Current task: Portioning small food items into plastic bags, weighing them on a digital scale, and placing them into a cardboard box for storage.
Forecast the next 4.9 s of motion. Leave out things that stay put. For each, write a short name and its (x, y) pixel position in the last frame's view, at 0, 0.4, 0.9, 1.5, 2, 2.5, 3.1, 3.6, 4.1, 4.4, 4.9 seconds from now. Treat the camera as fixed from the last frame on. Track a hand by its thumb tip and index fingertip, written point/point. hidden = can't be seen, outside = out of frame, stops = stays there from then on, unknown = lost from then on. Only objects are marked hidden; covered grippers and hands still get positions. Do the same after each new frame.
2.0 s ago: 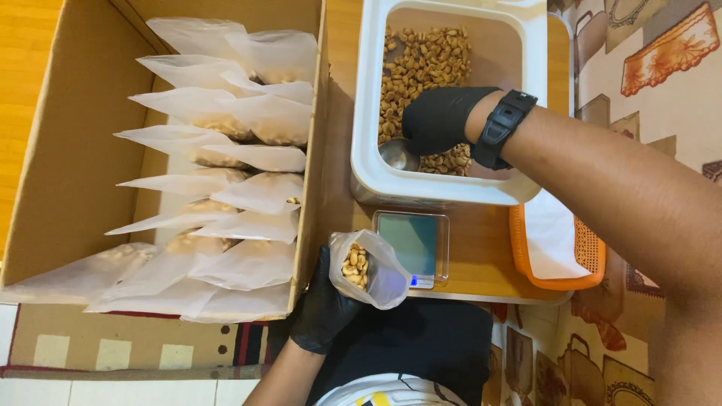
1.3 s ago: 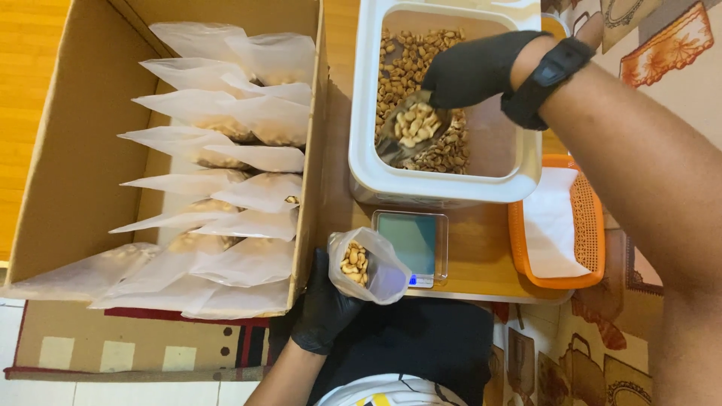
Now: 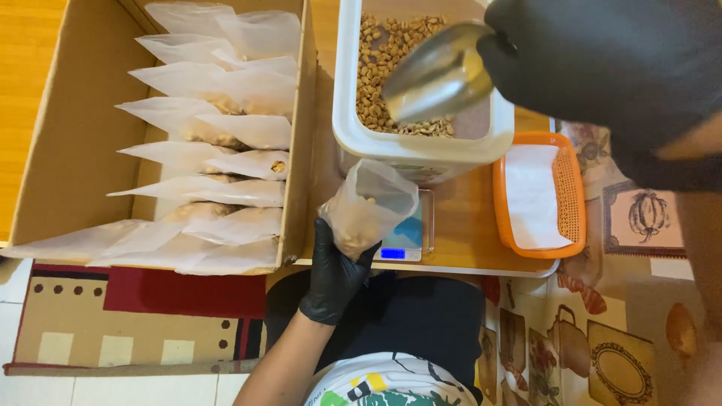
metal scoop: (438, 77) (432, 130) (465, 130) (478, 124) stops
translucent plastic bag of nuts: (365, 210) (362, 226) (372, 233) (389, 249) (459, 244) (419, 220) stops
left hand: (322, 219)/(351, 196) (323, 229)/(358, 209) (330, 234)/(364, 214) (362, 235)/(359, 218) (361, 228)/(348, 203) (364, 223)/(358, 209) (366, 227)/(360, 216) (359, 226)/(356, 207) (360, 230)/(356, 214) stops
right hand: (492, 33)/(533, 56) (477, 111)/(472, 123) (480, 124)/(465, 127) (437, 264)/(422, 241) (466, 228)/(455, 227) (450, 202)/(444, 205) (462, 208)/(458, 205) (484, 209)/(485, 196) (485, 219)/(489, 198) stops

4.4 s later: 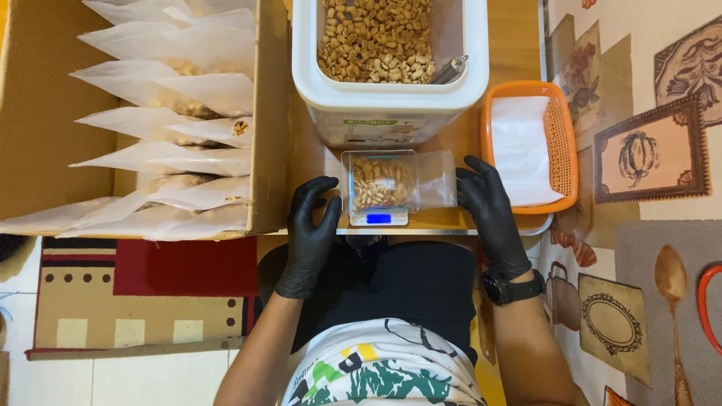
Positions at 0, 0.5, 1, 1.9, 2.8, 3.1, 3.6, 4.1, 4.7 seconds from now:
translucent plastic bag of nuts: (398, 182) (398, 182) (398, 182) (397, 182) (399, 254) (406, 244) (401, 253) (402, 262) (382, 266)
left hand: (338, 197)/(335, 180) (338, 197)/(335, 180) (338, 198)/(336, 181) (339, 199)/(336, 183) (380, 241)/(390, 224) (388, 231)/(389, 219) (362, 244)/(371, 228) (335, 242)/(339, 228) (384, 236)/(389, 223)
right hand: (463, 177)/(467, 156) (460, 178)/(463, 157) (457, 177)/(460, 157) (446, 174)/(447, 178) (431, 266)/(426, 201) (402, 280)/(410, 219) (395, 278)/(393, 239) (408, 286)/(398, 245) (396, 297)/(390, 267)

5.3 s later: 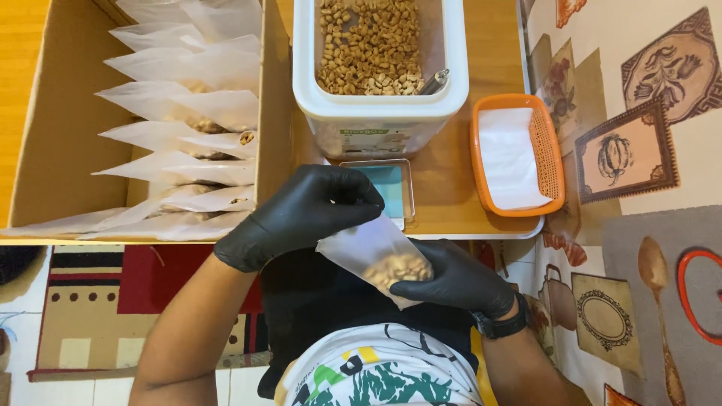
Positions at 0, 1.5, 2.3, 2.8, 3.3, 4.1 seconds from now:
translucent plastic bag of nuts: (378, 255) (395, 237) (407, 228) (384, 222) (381, 215) (372, 227)
left hand: (381, 216)/(382, 210) (338, 216)/(344, 204) (365, 214)/(364, 197) (347, 220)/(346, 201) (335, 211)/(333, 196) (327, 211)/(321, 203)
right hand: (397, 290)/(390, 260) (405, 271)/(400, 244) (395, 255)/(397, 232) (425, 203)/(424, 204) (429, 200)/(433, 193) (418, 205)/(431, 199)

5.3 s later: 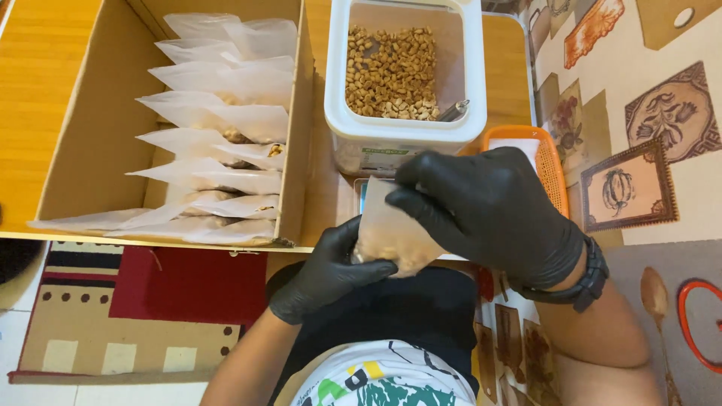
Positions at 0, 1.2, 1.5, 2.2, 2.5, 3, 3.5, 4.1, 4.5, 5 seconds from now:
translucent plastic bag of nuts: (395, 230) (385, 237) (392, 244) (362, 223) (294, 197) (33, 154) outside (85, 187) (103, 192) (93, 196)
left hand: (394, 264)/(395, 217) (388, 284)/(379, 243) (355, 258)/(353, 224) (310, 205)/(311, 195) (216, 166)/(207, 152) outside outside (28, 178)/(27, 172) (48, 187)/(47, 180) (44, 198)/(38, 171)
right hand: (392, 200)/(408, 186) (430, 226)/(432, 201) (438, 249)/(440, 237) (439, 221)/(438, 202) (388, 168)/(398, 155) (134, 110)/(150, 114) outside/(9, 110) (130, 163)/(150, 170) (152, 169)/(167, 173) (137, 185)/(156, 179)

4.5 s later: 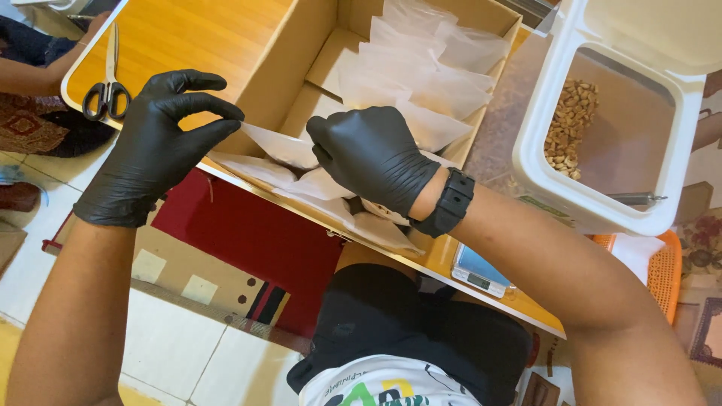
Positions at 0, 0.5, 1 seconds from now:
left hand: (233, 123)/(237, 116) (233, 135)/(239, 107) (353, 189)/(366, 188)
right hand: (325, 139)/(338, 148) (326, 157)/(341, 156) (571, 269)/(566, 269)

